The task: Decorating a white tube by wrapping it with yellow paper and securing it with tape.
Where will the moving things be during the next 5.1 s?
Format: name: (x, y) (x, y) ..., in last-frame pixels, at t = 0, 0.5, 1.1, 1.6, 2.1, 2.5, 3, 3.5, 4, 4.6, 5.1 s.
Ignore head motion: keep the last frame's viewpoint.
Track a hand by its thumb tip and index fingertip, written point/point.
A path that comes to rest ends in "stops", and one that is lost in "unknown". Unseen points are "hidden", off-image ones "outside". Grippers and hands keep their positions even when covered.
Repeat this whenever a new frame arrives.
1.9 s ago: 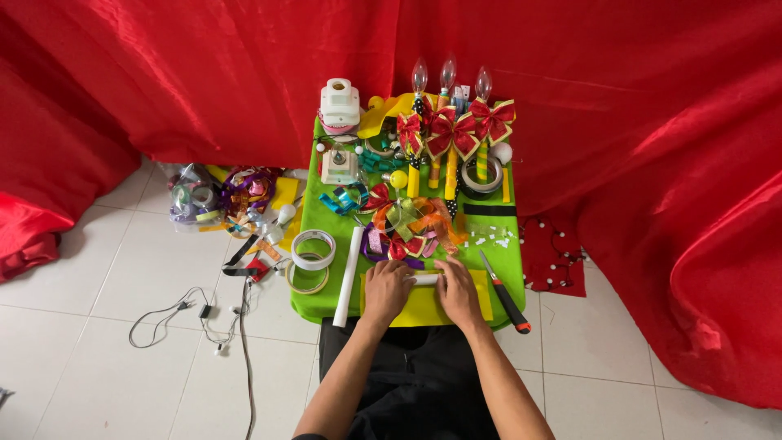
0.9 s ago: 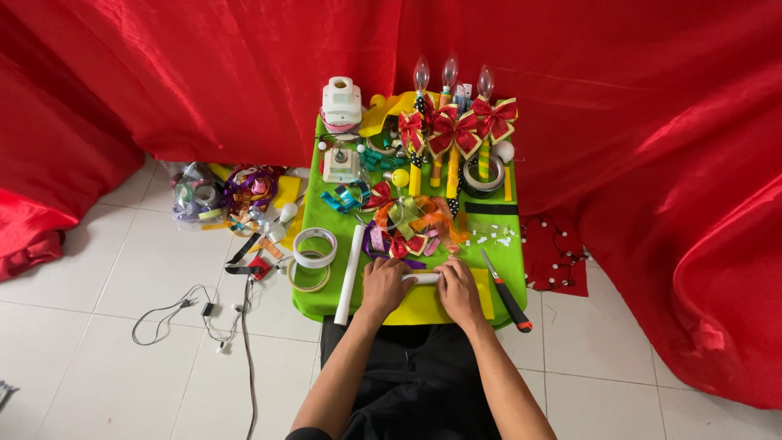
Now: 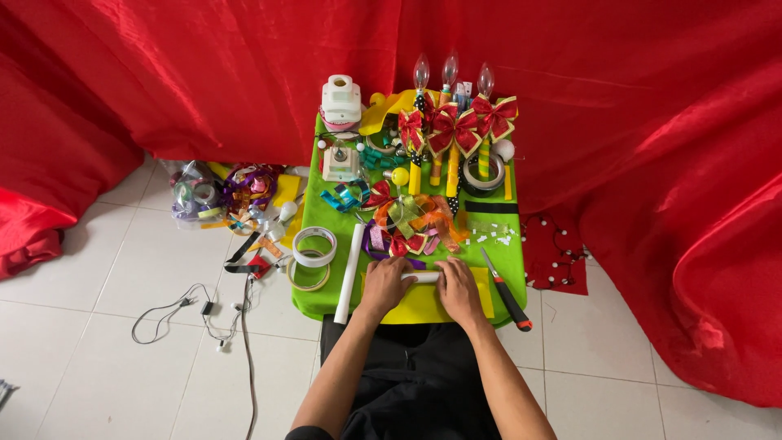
left hand: (413, 280)/(410, 272) (415, 282)/(421, 272) (416, 283)/(423, 274) (413, 285)/(422, 272) (415, 283)/(422, 275) (414, 283)/(421, 275) (414, 285)/(420, 274) (414, 284)/(418, 277) (416, 285)/(417, 277) (417, 313)/(418, 300) (416, 313)/(417, 300)

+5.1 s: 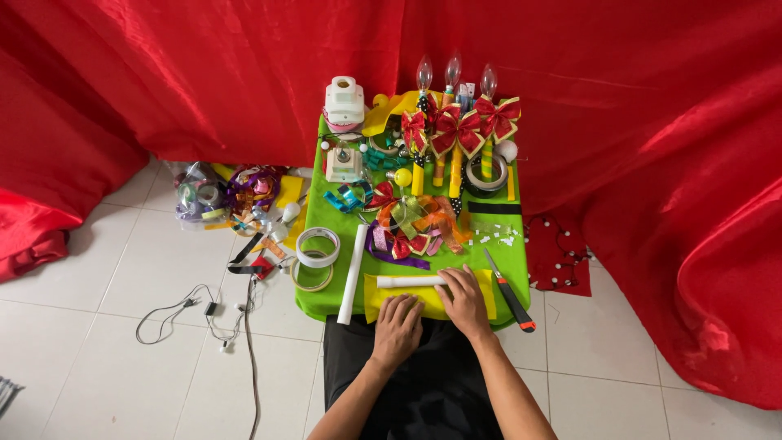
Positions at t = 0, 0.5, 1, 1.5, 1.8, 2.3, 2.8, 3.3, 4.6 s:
left hand: (419, 315)/(420, 301) (422, 317)/(421, 301) (421, 284)/(425, 278) (422, 286)/(424, 284) (425, 287)/(427, 287) (425, 289)/(425, 292) (426, 289)/(426, 292) (426, 288)/(425, 290) (424, 322)/(419, 287)
right hand: (437, 287)/(439, 271) (437, 286)/(439, 272) (434, 286)/(438, 273) (482, 293)/(487, 278) (477, 305)/(479, 293) (461, 295)/(461, 286) (432, 303)/(451, 273) (448, 300)/(464, 276) (433, 303)/(447, 273)

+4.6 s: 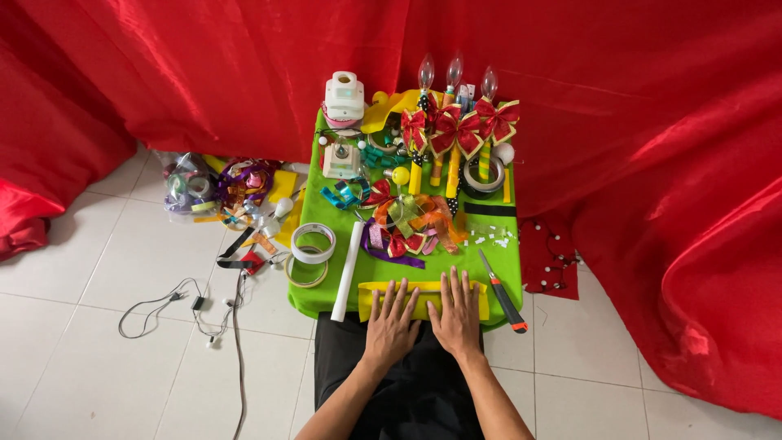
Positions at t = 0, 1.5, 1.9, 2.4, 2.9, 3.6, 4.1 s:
yellow paper sheet: (423, 301) (426, 290) (444, 267) (440, 272) (432, 265) (426, 267) (413, 269)
left hand: (419, 322)/(415, 287) (411, 278)/(416, 273) (417, 286)/(418, 268) (428, 296)/(425, 271) (435, 295)/(419, 268) (426, 297)/(431, 289) (427, 303)/(407, 290)
right hand: (429, 303)/(444, 274) (446, 289)/(446, 276) (479, 279)/(508, 258) (453, 288)/(440, 276) (449, 288)/(436, 275) (440, 293)/(434, 273) (426, 317)/(427, 279)

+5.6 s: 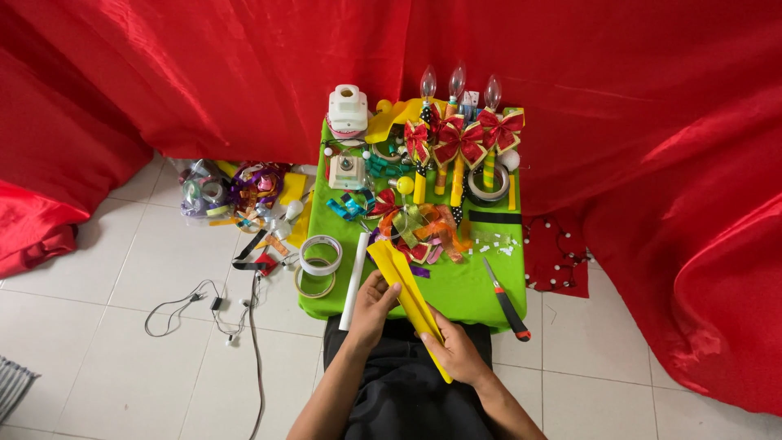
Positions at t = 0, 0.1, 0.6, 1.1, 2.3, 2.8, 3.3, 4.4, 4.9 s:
yellow paper sheet: (412, 306) (413, 305) (413, 298) (412, 297) (405, 302) (402, 295) (404, 295) (426, 290) (427, 289)
left hand: (398, 287)/(398, 274) (398, 286)/(397, 273) (409, 296)/(409, 273) (410, 299)/(416, 280) (402, 299)/(412, 284) (406, 299)/(411, 276) (418, 304)/(416, 291) (412, 320)/(418, 302) (347, 274)/(348, 264)
right hand: (424, 338)/(418, 303) (422, 336)/(415, 302) (427, 338)/(422, 302) (429, 337)/(423, 301) (423, 341)/(415, 304) (425, 339)/(421, 302) (430, 325)/(429, 296) (457, 303)/(450, 287) (458, 303)/(457, 286)

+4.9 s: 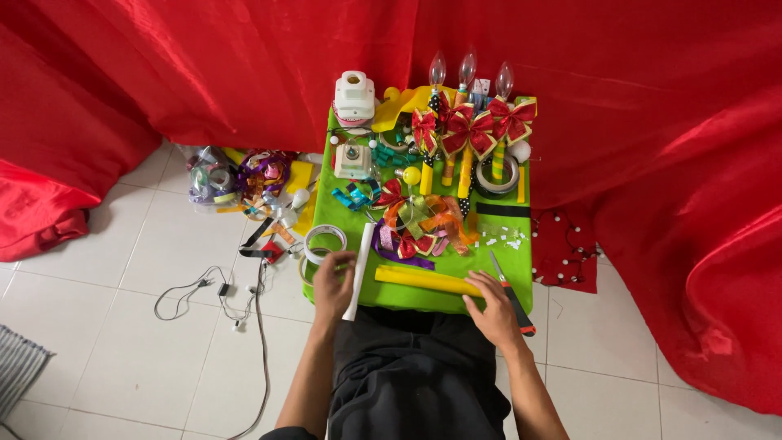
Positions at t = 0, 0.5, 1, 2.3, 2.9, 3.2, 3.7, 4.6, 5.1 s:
white tape roll: (325, 243) (325, 245) (323, 240) (440, 305) (439, 305) (438, 306) (438, 307) (425, 296) (406, 272)
left hand: (354, 264)/(355, 254) (322, 271)/(315, 256) (336, 260)/(328, 254) (434, 317)/(430, 292) (429, 312)/(428, 293) (430, 309)/(428, 297) (422, 302)/(429, 296) (422, 318)/(416, 305) (410, 291)/(409, 277)
right hand: (464, 296)/(464, 279) (472, 297)/(469, 283) (464, 299)/(460, 286) (447, 327)/(448, 304) (445, 326)/(447, 303) (442, 329)/(444, 308) (441, 329)/(445, 306) (510, 312)/(522, 291) (514, 309)/(522, 296)

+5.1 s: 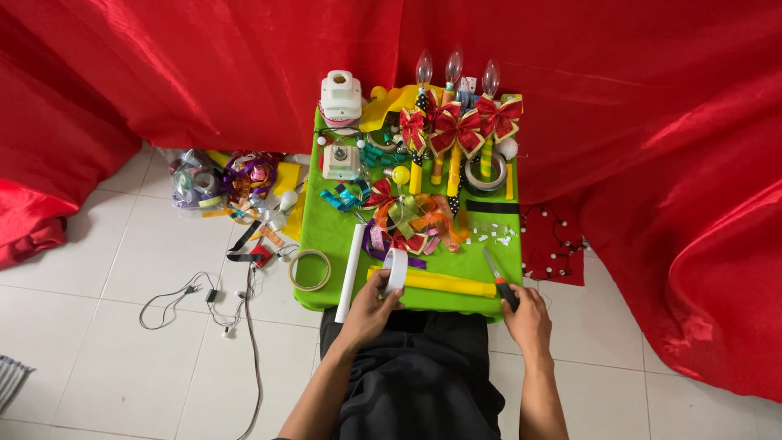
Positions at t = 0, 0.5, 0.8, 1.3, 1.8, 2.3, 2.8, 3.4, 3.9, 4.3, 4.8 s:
black and orange utility knife: (505, 290) (515, 280) (506, 277) (471, 294) (458, 303) (450, 317) (450, 318) (446, 317) (441, 316) (438, 314) (435, 311)
left hand: (399, 290)/(398, 276) (397, 291)/(398, 275) (398, 293)/(393, 281) (394, 291)/(395, 280) (384, 286)/(390, 281) (391, 296)/(395, 281) (396, 303)/(399, 290) (400, 308)/(403, 295) stops
right hand: (503, 303)/(511, 290) (509, 293)/(522, 279) (500, 288)/(513, 276) (471, 313)/(476, 293) (461, 321)/(464, 301) (463, 333)/(460, 310) (466, 333)/(460, 312) (466, 333)/(458, 313) (460, 329)/(452, 310) (458, 325)/(450, 307) (453, 321)/(445, 305)

